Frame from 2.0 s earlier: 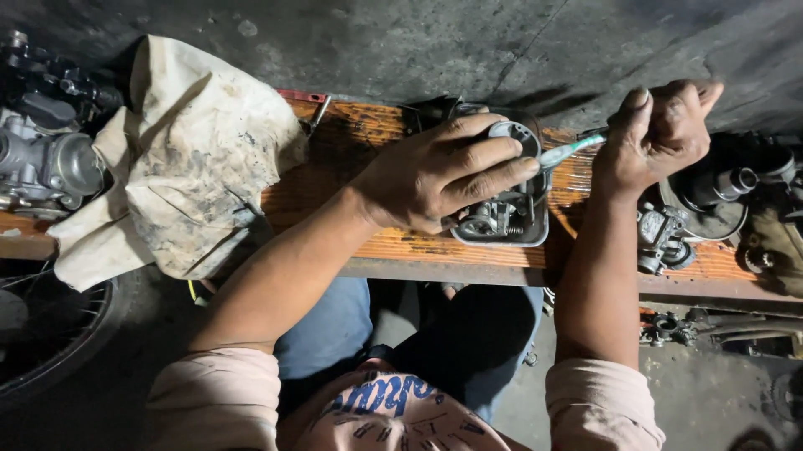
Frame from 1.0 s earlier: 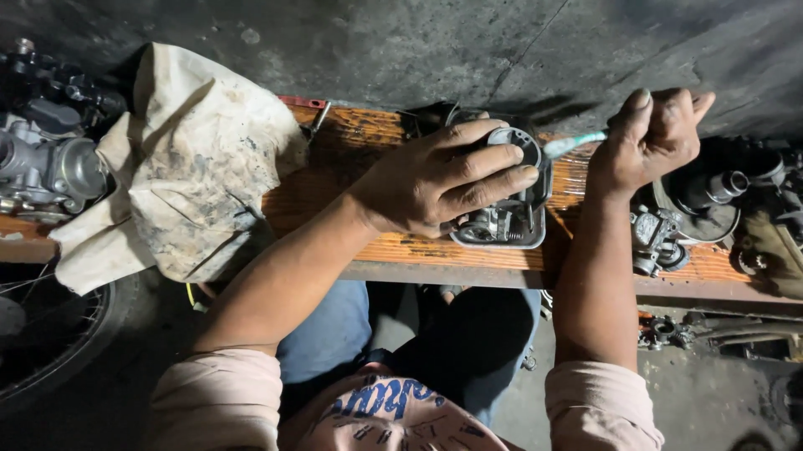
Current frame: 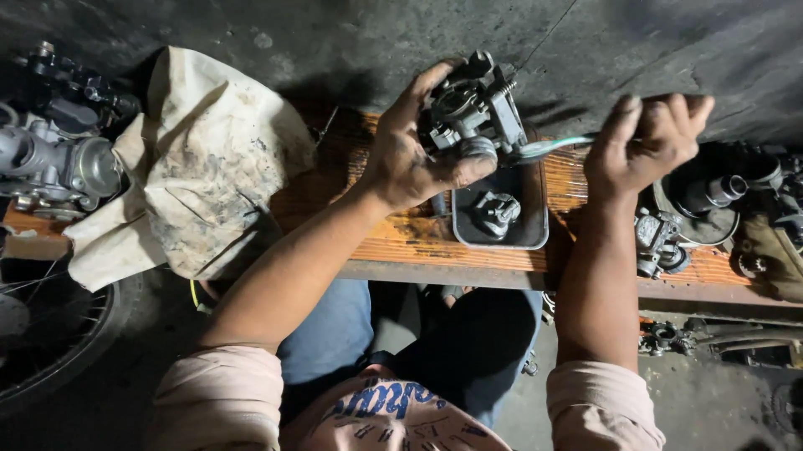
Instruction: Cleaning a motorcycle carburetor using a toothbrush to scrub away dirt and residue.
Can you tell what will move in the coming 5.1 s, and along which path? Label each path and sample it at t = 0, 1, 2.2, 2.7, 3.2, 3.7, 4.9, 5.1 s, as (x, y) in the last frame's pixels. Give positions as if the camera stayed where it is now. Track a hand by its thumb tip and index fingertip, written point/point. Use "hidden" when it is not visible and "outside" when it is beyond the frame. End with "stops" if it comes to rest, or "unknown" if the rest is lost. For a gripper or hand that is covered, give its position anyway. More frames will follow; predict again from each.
green and white toothbrush: (585, 139) (575, 124) (555, 131) (540, 153) (549, 153) (561, 152) (531, 155) (526, 151)
left hand: (483, 165)/(454, 66) (480, 155)/(471, 85) (475, 142)/(462, 87) (477, 141)/(469, 92) (480, 143)/(476, 97) (482, 142)/(475, 103) (484, 142)/(455, 106) (481, 138)/(448, 101)
right hand: (641, 95)/(628, 143) (599, 120)/(597, 120) (565, 130)/(599, 110) (548, 160)/(613, 112) (562, 156)/(624, 116) (579, 154)/(643, 110) (539, 162)/(612, 118) (526, 157)/(563, 125)

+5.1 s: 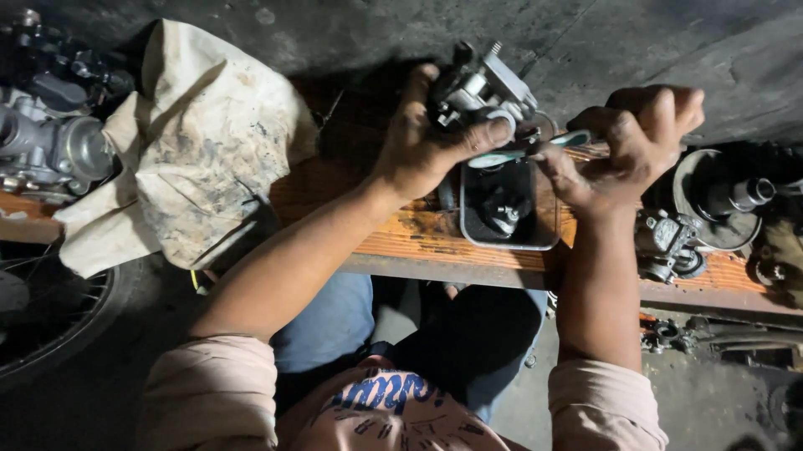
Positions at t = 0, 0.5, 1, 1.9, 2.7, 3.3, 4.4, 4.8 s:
silver metal carburetor body: (481, 95) (460, 96) (469, 96) (467, 94) (465, 90) (478, 105) (478, 101) (487, 114)
green and white toothbrush: (542, 148) (554, 152) (565, 154) (525, 141) (604, 121) (579, 133) (590, 116) (589, 126)
left hand: (496, 134)/(461, 91) (459, 101)/(446, 72) (450, 102)/(424, 60) (453, 100)/(421, 49) (491, 150)/(422, 37) (510, 166)/(446, 57) (498, 169)/(445, 61) (502, 180)/(454, 76)
right hand: (542, 154)/(583, 121) (517, 160)/(558, 131) (570, 164)/(598, 137) (518, 147)/(557, 119) (615, 112)/(626, 112) (600, 124)/(602, 115) (601, 107)/(608, 114) (610, 115)/(602, 122)

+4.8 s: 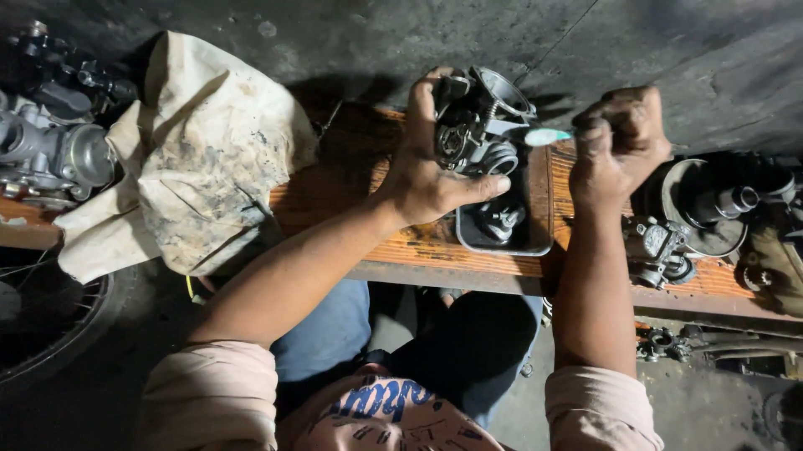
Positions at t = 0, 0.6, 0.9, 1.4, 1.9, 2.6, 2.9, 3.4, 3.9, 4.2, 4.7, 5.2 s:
silver metal carburetor body: (484, 121) (480, 117) (465, 100) (449, 80) (460, 87) (470, 95) (474, 99) (473, 97) (475, 100) (484, 111) stops
green and white toothbrush: (582, 133) (567, 132) (585, 121) (545, 156) (575, 167) (576, 142) (559, 141) (566, 135) (556, 140) (577, 138) stops
left hand: (499, 184)/(453, 85) (490, 172)/(454, 78) (476, 156)/(444, 79) (441, 113)/(460, 95) (410, 81)/(475, 85) (431, 93)/(466, 84) (455, 112)/(469, 94) (446, 107)/(474, 87) (451, 108)/(479, 92) (461, 120)/(476, 106) (455, 115)/(472, 116) (448, 108)/(490, 106)
right hand: (602, 122)/(594, 129) (577, 123)/(585, 124) (586, 111)/(604, 110) (517, 170)/(561, 146) (585, 164)/(599, 155) (578, 162)/(592, 141) (559, 155)/(580, 126) (562, 147)/(612, 142) (558, 156)/(588, 143) (583, 152)/(598, 133) (576, 148)/(597, 134) (569, 150)/(584, 121)

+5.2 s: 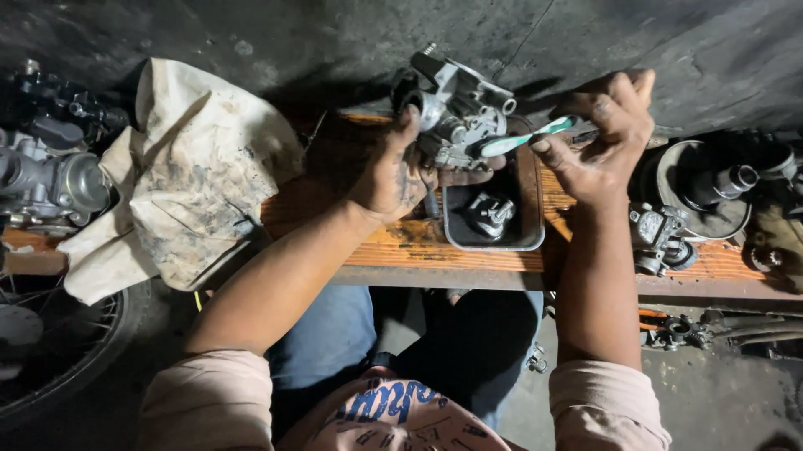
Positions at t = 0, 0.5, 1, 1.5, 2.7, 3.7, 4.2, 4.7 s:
silver metal carburetor body: (453, 109) (462, 117) (447, 114) (447, 127) (431, 121) (442, 140) (437, 134) (447, 126)
green and white toothbrush: (546, 132) (528, 138) (556, 132) (570, 118) (562, 113) (546, 134) (558, 134) (538, 146)
left hand: (418, 115)/(462, 110) (426, 127)/(462, 125) (396, 104)/(443, 97) (389, 107)/(432, 107) (366, 90)/(476, 120) (383, 100)/(484, 124) (374, 99)/(439, 96) (386, 109)/(432, 108)
right hand: (542, 147)/(559, 116) (532, 150)/(546, 124) (552, 146)/(572, 114) (561, 132)/(575, 109) (551, 124)/(577, 97) (540, 145)/(546, 118) (546, 141)/(564, 124) (493, 184)/(506, 147)

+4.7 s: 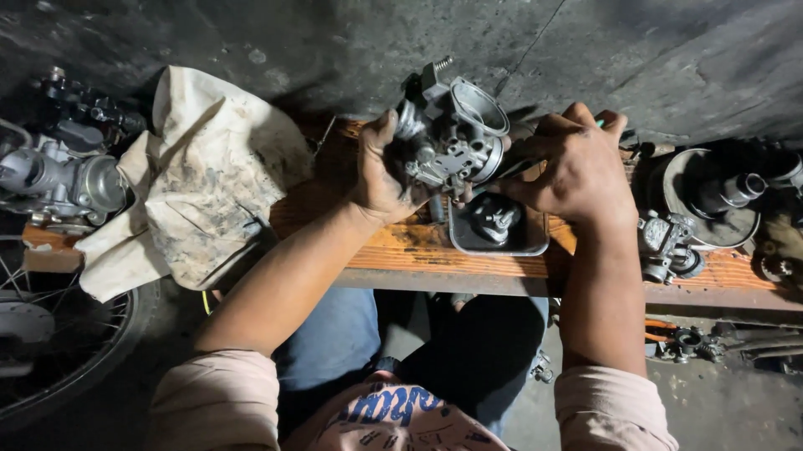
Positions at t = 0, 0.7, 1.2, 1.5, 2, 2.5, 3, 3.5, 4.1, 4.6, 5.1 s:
silver metal carburetor body: (452, 132) (460, 146) (457, 153) (458, 154) (456, 149) (456, 147) (477, 147) (504, 178) (497, 145) (494, 137) (487, 132)
green and white toothbrush: (542, 153) (575, 133) (564, 139) (562, 153) (571, 129) (564, 137) (595, 142) (614, 118) (576, 139) (558, 139) (597, 123)
left hand: (393, 114)/(438, 114) (428, 147)/(439, 138) (438, 159)/(450, 141) (440, 162)/(457, 117) (438, 159)/(460, 116) (440, 170)/(446, 132) (463, 192)/(463, 104) (498, 218)/(511, 166) (488, 196)/(474, 125) (485, 183)/(469, 113) (468, 166)/(467, 125)
right hand: (497, 190)/(510, 153) (569, 148)/(591, 118) (551, 150)/(577, 126) (550, 163)/(564, 149) (567, 137)/(593, 106) (563, 149)/(610, 121) (600, 151)/(617, 133) (606, 120)/(619, 114) (536, 160)/(555, 142) (548, 188)/(545, 159) (590, 128)/(624, 128)

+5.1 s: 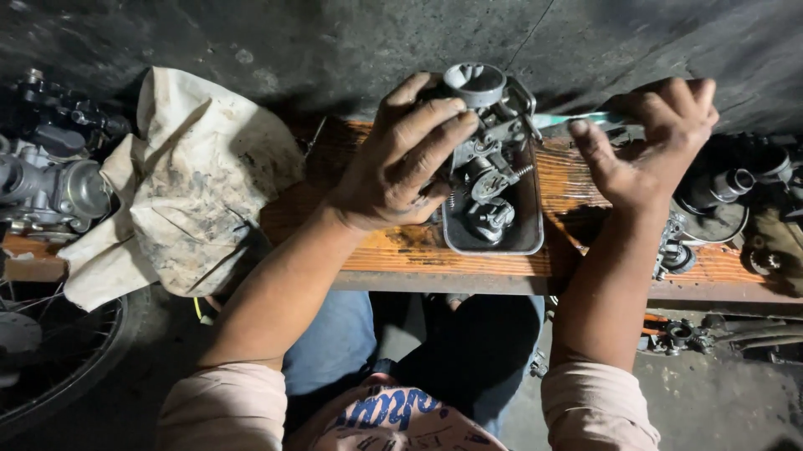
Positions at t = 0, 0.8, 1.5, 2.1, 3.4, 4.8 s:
silver metal carburetor body: (482, 130) (508, 161) (507, 164) (505, 165) (494, 174) (482, 124)
green and white toothbrush: (591, 119) (599, 134) (615, 123) (615, 116) (618, 135) (599, 107)
left hand: (463, 164)/(462, 123) (481, 171)/(510, 167) (485, 168)/(505, 168) (489, 193)/(501, 167) (467, 202)/(498, 166) (451, 163)/(451, 72)
right hand: (584, 124)/(617, 124) (598, 145)/(608, 116) (605, 129)/(620, 107) (605, 123)/(617, 105) (597, 159)/(604, 119) (605, 124)/(587, 103)

